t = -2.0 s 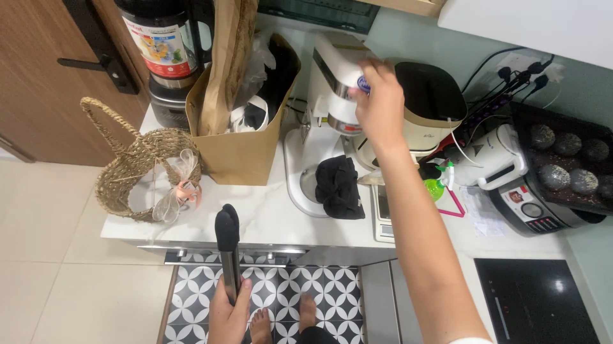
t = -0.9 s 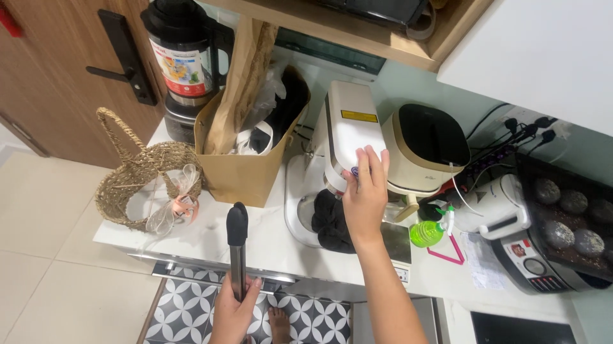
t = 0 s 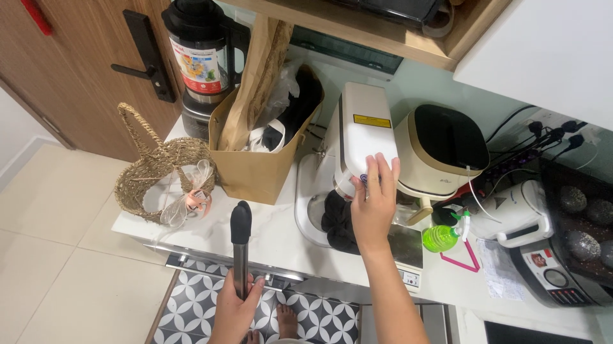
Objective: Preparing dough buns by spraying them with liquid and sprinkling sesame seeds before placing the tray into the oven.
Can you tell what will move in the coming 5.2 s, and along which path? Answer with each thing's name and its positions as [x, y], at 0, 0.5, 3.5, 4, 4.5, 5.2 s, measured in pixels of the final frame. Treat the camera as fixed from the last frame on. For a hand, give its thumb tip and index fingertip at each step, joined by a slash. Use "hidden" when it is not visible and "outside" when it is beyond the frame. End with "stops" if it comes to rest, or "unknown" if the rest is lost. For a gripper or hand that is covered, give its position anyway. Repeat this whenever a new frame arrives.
metal tongs with black tips: [240, 252] [252, 254] hidden hidden hidden outside
black cloth: [338, 223] [343, 217] [210, 321] outside outside outside
glass oven door: [222, 270] [222, 270] [188, 320] outside outside outside
right hand: [359, 179]/[372, 160] [334, 240]/[343, 228] [251, 291]/[241, 288] outside outside outside

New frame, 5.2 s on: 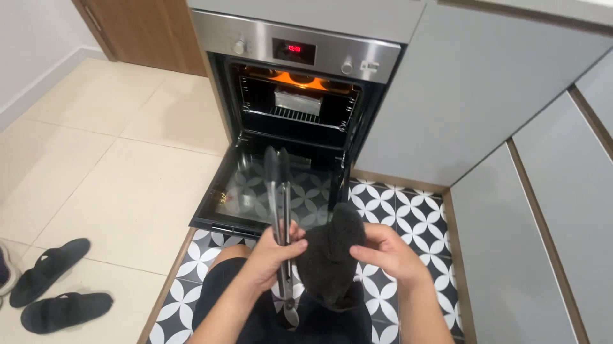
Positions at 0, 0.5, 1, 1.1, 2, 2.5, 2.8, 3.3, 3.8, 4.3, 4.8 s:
metal tongs with black tips: [282, 229] [264, 151] [262, 208] [257, 220] [222, 176] [236, 187] [275, 210] [244, 204] [241, 129] [244, 117] [235, 121]
black cloth: [331, 258] [299, 220] [301, 264] [293, 266] [272, 228] [288, 223] [302, 241] [342, 243] [332, 185] [330, 147] [329, 138]
wire oven rack with red cake pan: [295, 110] [295, 110] [295, 110] [295, 110] [295, 110] [295, 110] [295, 110] [295, 110] [295, 110] [277, 53] [273, 71]
left hand: [305, 245]/[294, 234] [284, 212]/[281, 186] [296, 242]/[276, 223] [290, 254]/[273, 235] [228, 218]/[218, 202] [270, 205]/[253, 201] [304, 239]/[287, 224] [251, 192]/[255, 209] [244, 113]/[249, 127] [250, 101]/[252, 111] [240, 107]/[242, 117]
right hand: [355, 251]/[342, 236] [336, 212]/[326, 191] [355, 199]/[363, 207] [331, 252]/[317, 262] [329, 202]/[324, 190] [308, 210]/[312, 197] [324, 249]/[314, 242] [360, 242]/[347, 231] [340, 183]/[336, 177] [335, 143]/[331, 140] [334, 133]/[331, 132]

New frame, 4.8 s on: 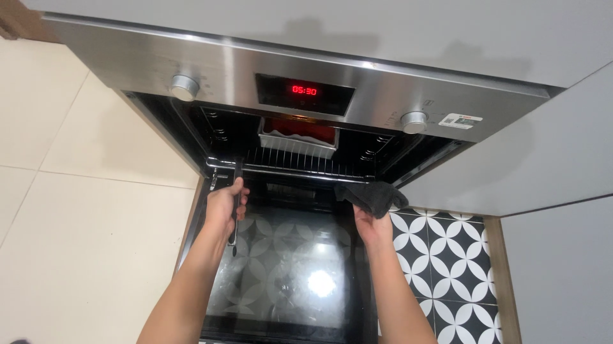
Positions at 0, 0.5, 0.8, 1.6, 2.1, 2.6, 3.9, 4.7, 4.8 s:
metal tongs with black tips: [237, 201] [226, 219] [217, 249] outside [205, 336] [211, 323] [235, 218] [222, 258] [216, 277]
black cloth: [372, 197] [375, 201] [363, 223] [360, 315] [361, 299] [361, 289] [337, 210] [348, 192] [348, 189]
wire oven rack with red cake pan: [295, 153] [295, 172] [288, 191] [271, 269] [279, 258] [286, 248] [298, 173] [316, 154] [317, 149]
left hand: [240, 176]/[246, 191] [230, 210]/[237, 223] [222, 242]/[230, 254] outside [208, 333]/outside [216, 311]/[224, 324] [244, 195]/[247, 210] [237, 230]/[243, 250] [227, 263]/[235, 280]
right hand: [378, 191]/[373, 186] [380, 199]/[379, 192] [368, 221]/[366, 213] [368, 305]/[364, 290] [367, 291]/[363, 280] [368, 279]/[366, 270] [351, 202]/[350, 201] [366, 182]/[363, 179] [365, 180]/[362, 178]

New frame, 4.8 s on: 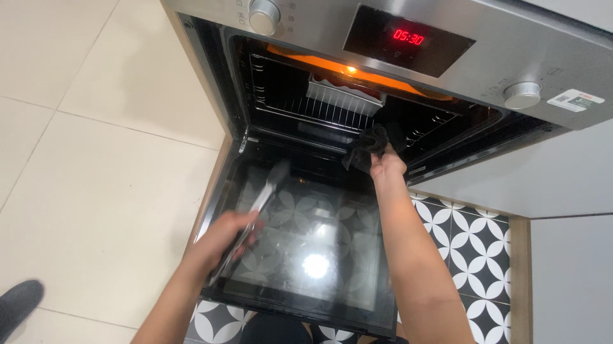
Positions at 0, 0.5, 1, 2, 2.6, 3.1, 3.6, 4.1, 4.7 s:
metal tongs with black tips: [247, 222] [391, 210] [600, 10] outside outside outside hidden hidden hidden
black cloth: [372, 146] outside hidden hidden hidden hidden hidden hidden hidden
wire oven rack with red cake pan: [340, 105] hidden hidden hidden hidden hidden [325, 15] stops
black baking tray of sesame buns: hidden hidden outside outside hidden outside [329, 281] [306, 185] [302, 102]
left hand: [255, 211]/[261, 229] [342, 224]/[334, 205] [579, 24]/[573, 2] [596, 36]/outside outside outside/[460, 332] [225, 340]/[219, 291] [221, 228]/[223, 200] [214, 143]/[220, 109]
right hand: [386, 140]/[382, 138] outside outside outside outside outside [480, 306]/[465, 308] [391, 209]/[385, 217] [385, 144]/[376, 150]

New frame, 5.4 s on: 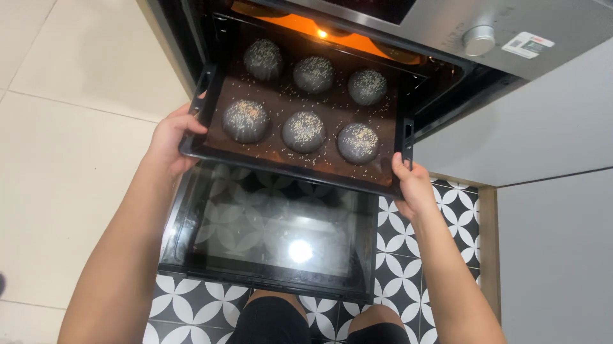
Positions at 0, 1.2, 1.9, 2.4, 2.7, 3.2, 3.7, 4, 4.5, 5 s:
black baking tray of sesame buns: [306, 107] [399, 107] [319, 133] [307, 131] [308, 132] [312, 127] [313, 125] [315, 122] [318, 92] [333, 80]
left hand: [198, 130]/[214, 91] [206, 303]/[222, 292] [231, 188]/[234, 186] [220, 199]/[229, 201] [222, 196]/[229, 196] [224, 190]/[231, 188] [225, 186]/[232, 183] [226, 182]/[233, 181] [232, 136]/[238, 132] [254, 95]/[260, 90]
right hand: [398, 155]/[386, 161] [459, 180]/[451, 179] [402, 198]/[396, 200] [395, 191]/[387, 193] [394, 189]/[387, 192] [398, 182]/[390, 185] [402, 179]/[394, 184] [404, 179]/[396, 182] [401, 151]/[393, 152] [403, 145]/[393, 143]

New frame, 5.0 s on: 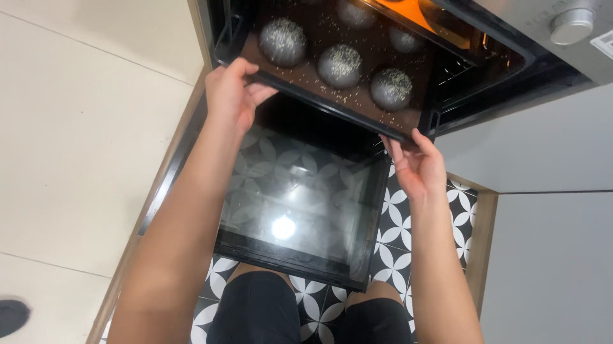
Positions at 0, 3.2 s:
glass oven door: [283, 196] [338, 135]
left hand: [251, 66]/[258, 60] [306, 80]/[291, 94]

